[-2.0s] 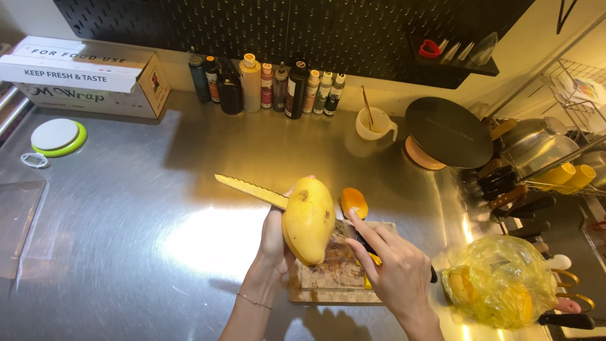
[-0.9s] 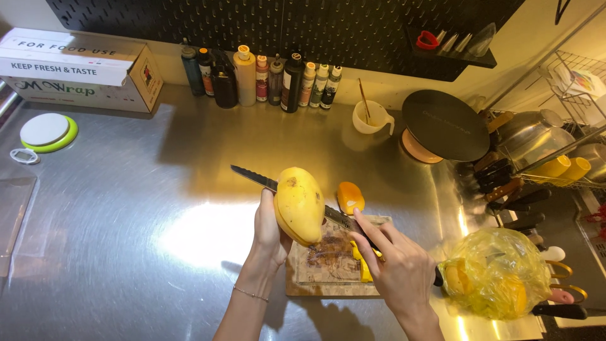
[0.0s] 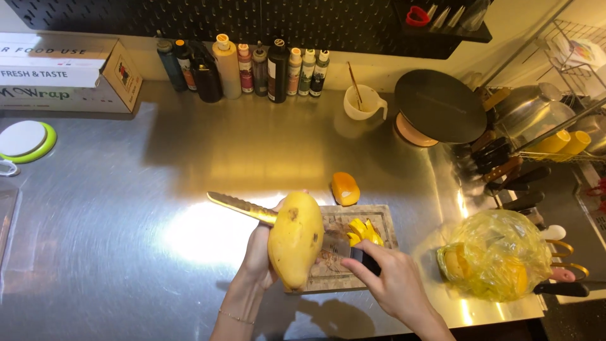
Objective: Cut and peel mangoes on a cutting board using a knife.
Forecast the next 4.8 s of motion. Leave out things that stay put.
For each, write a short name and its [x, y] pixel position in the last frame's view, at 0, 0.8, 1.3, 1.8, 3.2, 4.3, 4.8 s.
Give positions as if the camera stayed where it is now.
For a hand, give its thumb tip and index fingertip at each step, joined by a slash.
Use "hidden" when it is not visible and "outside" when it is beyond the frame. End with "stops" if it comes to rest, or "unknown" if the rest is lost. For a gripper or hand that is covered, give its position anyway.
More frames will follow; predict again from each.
serrated knife with black handle: [326, 239] [300, 218] [327, 229] [322, 252] [324, 273] [401, 263] [377, 250]
large yellow mango: [296, 240] [310, 237] [330, 236] [324, 238] [301, 232] [306, 218] [333, 262]
left hand: [279, 206]/[304, 194] [279, 220]/[307, 222] [339, 237]/[334, 216] [329, 244]/[327, 222] [293, 216]/[292, 204] [280, 194]/[294, 191] [313, 240]/[323, 234]
right hand: [346, 262]/[358, 257] [340, 269]/[344, 281] [341, 259]/[336, 284] [334, 278]/[335, 290] [341, 302]/[336, 319] [395, 284]/[379, 284] [371, 279]/[369, 283]

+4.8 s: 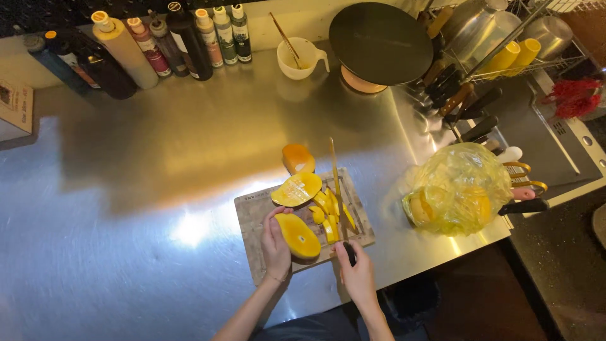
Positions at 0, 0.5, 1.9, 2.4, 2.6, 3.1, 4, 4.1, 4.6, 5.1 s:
serrated knife with black handle: [340, 213] [314, 215] [237, 202] [230, 209] [228, 203] [242, 192] [282, 172] [288, 167] [333, 174] [291, 209]
large yellow mango: [297, 236] [242, 223] [233, 228] [232, 222] [236, 219] [252, 217] [273, 214] [276, 215] [275, 214] [243, 221]
small mango slice: hidden hidden hidden hidden hidden hidden [302, 199] [305, 198] [356, 182] [311, 209]
left hand: [272, 219]/[283, 210] [214, 223]/[230, 210] [188, 241]/[193, 224] [177, 237]/[186, 220] [184, 234]/[197, 220] [205, 228]/[222, 215] [233, 213]/[249, 207] [235, 214]/[251, 209] [253, 195]/[259, 198] [275, 189]/[323, 195]
right hand: [338, 244]/[337, 248] [319, 247]/[308, 238] [275, 246]/[299, 203] [271, 250]/[292, 206] [270, 245]/[288, 205] [280, 229]/[295, 193] [305, 207]/[305, 185] [310, 203]/[308, 183] [354, 197]/[336, 202] [319, 226]/[311, 259]

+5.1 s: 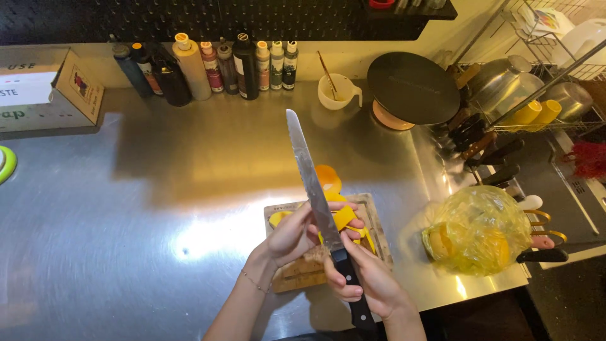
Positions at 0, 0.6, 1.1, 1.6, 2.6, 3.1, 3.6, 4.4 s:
serrated knife with black handle: [323, 216] [299, 202] [279, 217] [276, 216] [271, 208] [299, 194] [338, 220] [303, 286]
small mango slice: [343, 217] [298, 209] [296, 211] [299, 222] [301, 234] [325, 225] [311, 241] [284, 254]
strip of mango peel: hidden hidden hidden hidden hidden hidden [352, 251] [317, 305]
left hand: [314, 194]/[355, 206] [286, 192]/[291, 194] [280, 193]/[286, 200] [280, 190]/[288, 201] [248, 186]/[295, 221] [313, 227]/[317, 206] [314, 250]/[313, 232] [280, 263]/[278, 255]
right hand: [347, 234]/[338, 263] [337, 240]/[328, 217] [310, 246]/[313, 217] [313, 249]/[313, 220] [318, 245]/[317, 216] [340, 239]/[340, 211] [357, 257]/[353, 241] [320, 308]/[316, 302]

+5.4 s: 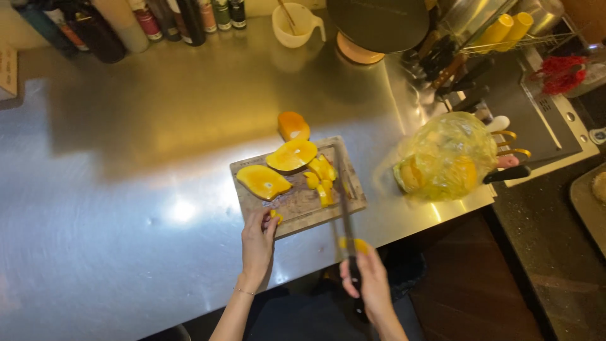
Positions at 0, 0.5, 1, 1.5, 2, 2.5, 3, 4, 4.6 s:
serrated knife with black handle: [348, 232] [440, 253] [450, 250] [513, 266] [552, 263] [390, 182] [244, 210] [230, 192] [232, 195]
large yellow mango: [263, 182] [263, 182] [265, 182] [324, 209] [462, 252] hidden hidden hidden hidden
oval mango cheek: [292, 155] [292, 155] [292, 155] [292, 155] [292, 155] [291, 150] [270, 168] [270, 170] [274, 176]
small mango slice: [276, 216] [311, 206] [319, 203] [319, 203] [319, 203] [319, 203] [319, 203] hidden hidden
strip of mango peel: [354, 244] [399, 261] hidden hidden hidden hidden hidden hidden hidden
left hand: [277, 219]/[270, 209] [303, 202]/[299, 196] [264, 206]/[255, 161] [332, 231]/[314, 210] [482, 260]/[455, 229] [292, 170]/[277, 144] [243, 138]/[266, 146] [244, 135]/[266, 152] [243, 138]/[256, 147]
right hand: [360, 252]/[347, 247] [450, 270]/[429, 294] [451, 267]/[442, 267] [514, 280]/[496, 272] [552, 277]/[534, 267] [405, 206]/[394, 197] [291, 223]/[287, 189] [279, 207]/[275, 180] [291, 215]/[283, 177]

